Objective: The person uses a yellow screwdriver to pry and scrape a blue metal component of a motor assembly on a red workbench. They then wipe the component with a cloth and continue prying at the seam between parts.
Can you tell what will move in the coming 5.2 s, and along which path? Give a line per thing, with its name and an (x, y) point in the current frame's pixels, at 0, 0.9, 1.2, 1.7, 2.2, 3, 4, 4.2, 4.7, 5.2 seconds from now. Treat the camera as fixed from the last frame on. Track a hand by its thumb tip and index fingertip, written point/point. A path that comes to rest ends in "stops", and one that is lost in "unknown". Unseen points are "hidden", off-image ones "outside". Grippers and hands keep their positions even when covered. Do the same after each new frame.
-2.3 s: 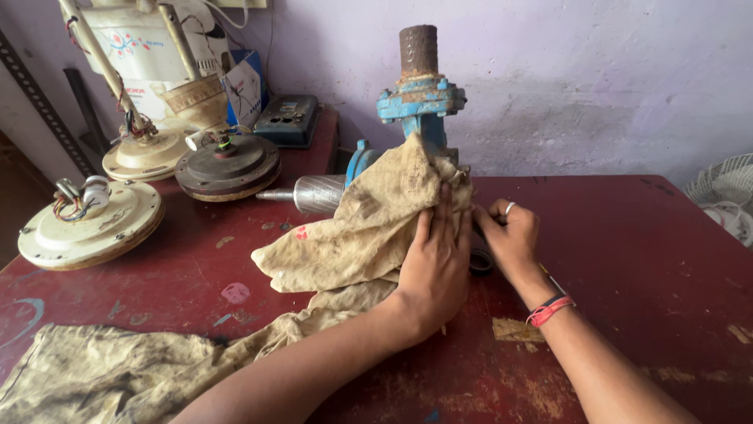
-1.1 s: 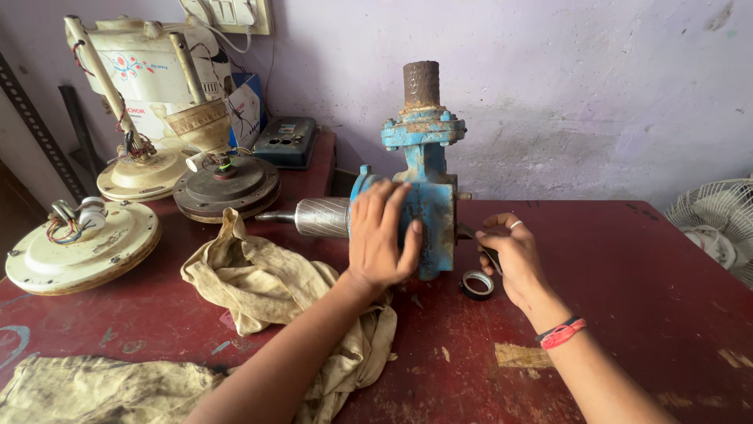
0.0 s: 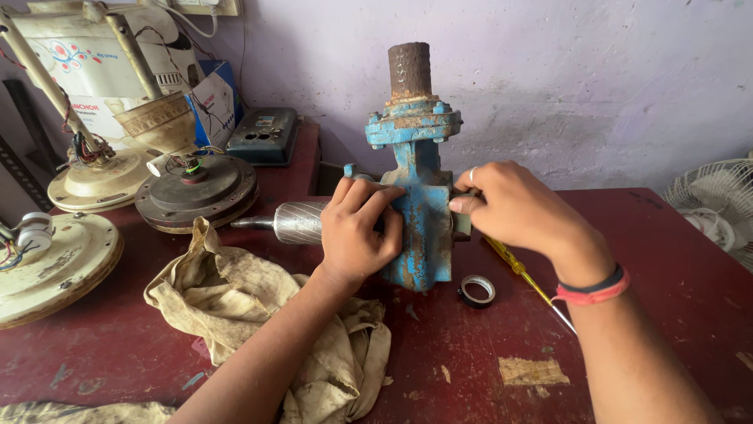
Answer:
dark green sandpaper piece: (461, 219) (461, 210) (458, 214) (465, 208) (468, 211) (464, 217) (465, 204) (466, 203) stops
left hand: (386, 209)/(399, 190) (382, 211)/(393, 190) (384, 212)/(394, 190) (450, 218)/(457, 185) (463, 210)/(453, 200) (462, 202)/(451, 204) (465, 206)/(459, 196) stops
right hand: (454, 205)/(458, 196) (448, 182)/(467, 213) (456, 193)/(461, 196) (459, 213)/(457, 208) (462, 218)/(469, 237) (483, 210)/(470, 227) (478, 211)/(462, 220) (475, 210)/(463, 230) (474, 209)/(463, 231) (477, 211)/(461, 220)

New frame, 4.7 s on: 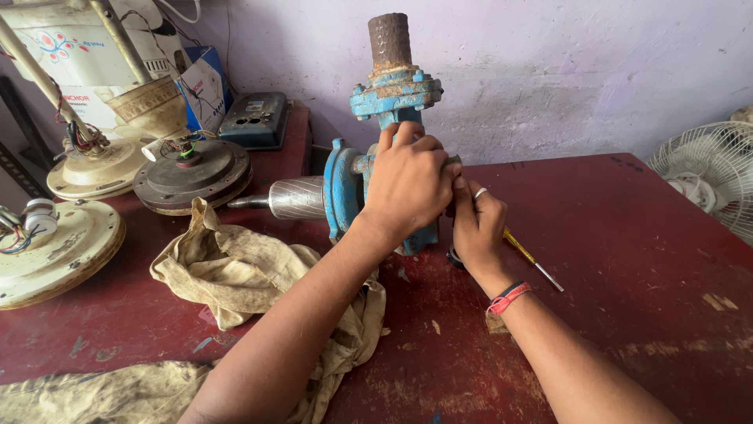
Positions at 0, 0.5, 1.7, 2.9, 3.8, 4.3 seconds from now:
dark green sandpaper piece: (453, 167) (451, 166) (439, 168) hidden (443, 177) (446, 181)
left hand: (453, 169)/(439, 169) (450, 172)/(440, 165) (381, 150)/(390, 150) (392, 155)/(396, 162) (396, 157)/(396, 150) (399, 161)/(400, 153)
right hand: (460, 177)/(451, 200) (462, 178)/(448, 189) (442, 147)/(449, 162) (435, 151)/(441, 164) (437, 149)/(458, 177) (446, 166)/(456, 169)

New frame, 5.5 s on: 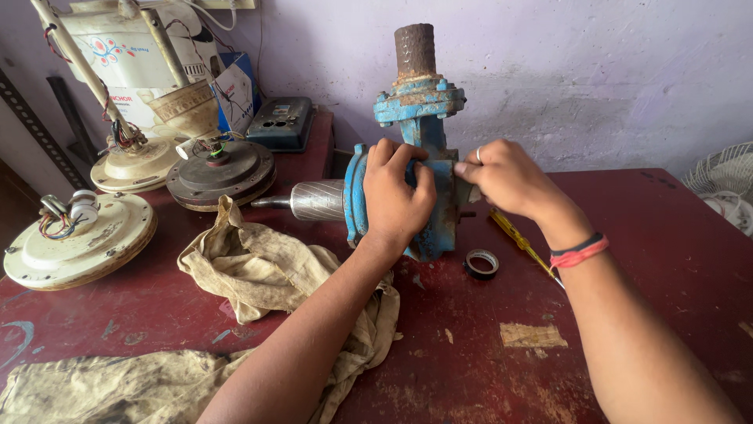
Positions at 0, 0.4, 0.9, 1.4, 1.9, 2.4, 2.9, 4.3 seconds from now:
dark green sandpaper piece: (462, 188) (466, 191) (467, 185) (465, 185) (517, 205) (483, 270) stops
yellow screwdriver: (527, 247) (527, 247) (527, 247) (527, 247) (527, 247) (527, 249) (560, 137) (519, 95)
left hand: (419, 165)/(422, 159) (419, 165)/(422, 159) (420, 165)/(422, 159) (420, 163)/(423, 156) (383, 131)/(385, 127) (400, 149)/(399, 149) (403, 151)/(404, 150) (456, 182)/(456, 158)
right hand: (459, 165)/(471, 183) (463, 170)/(478, 180) (457, 160)/(475, 179) (456, 162)/(474, 184) (512, 208)/(511, 203) (522, 247)/(534, 241) (560, 125)/(553, 134) (476, 134)/(479, 131)

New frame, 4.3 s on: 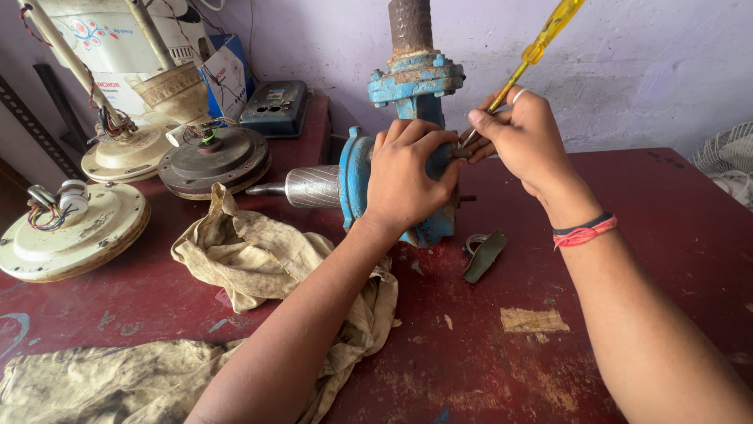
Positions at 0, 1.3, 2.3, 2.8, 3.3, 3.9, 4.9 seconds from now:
yellow screwdriver: (521, 68) (502, 60) (515, 63) (505, 70) (489, 70) stops
left hand: (455, 164)/(454, 139) (460, 163)/(453, 140) (400, 121)/(407, 115) (378, 107)/(390, 112) stops

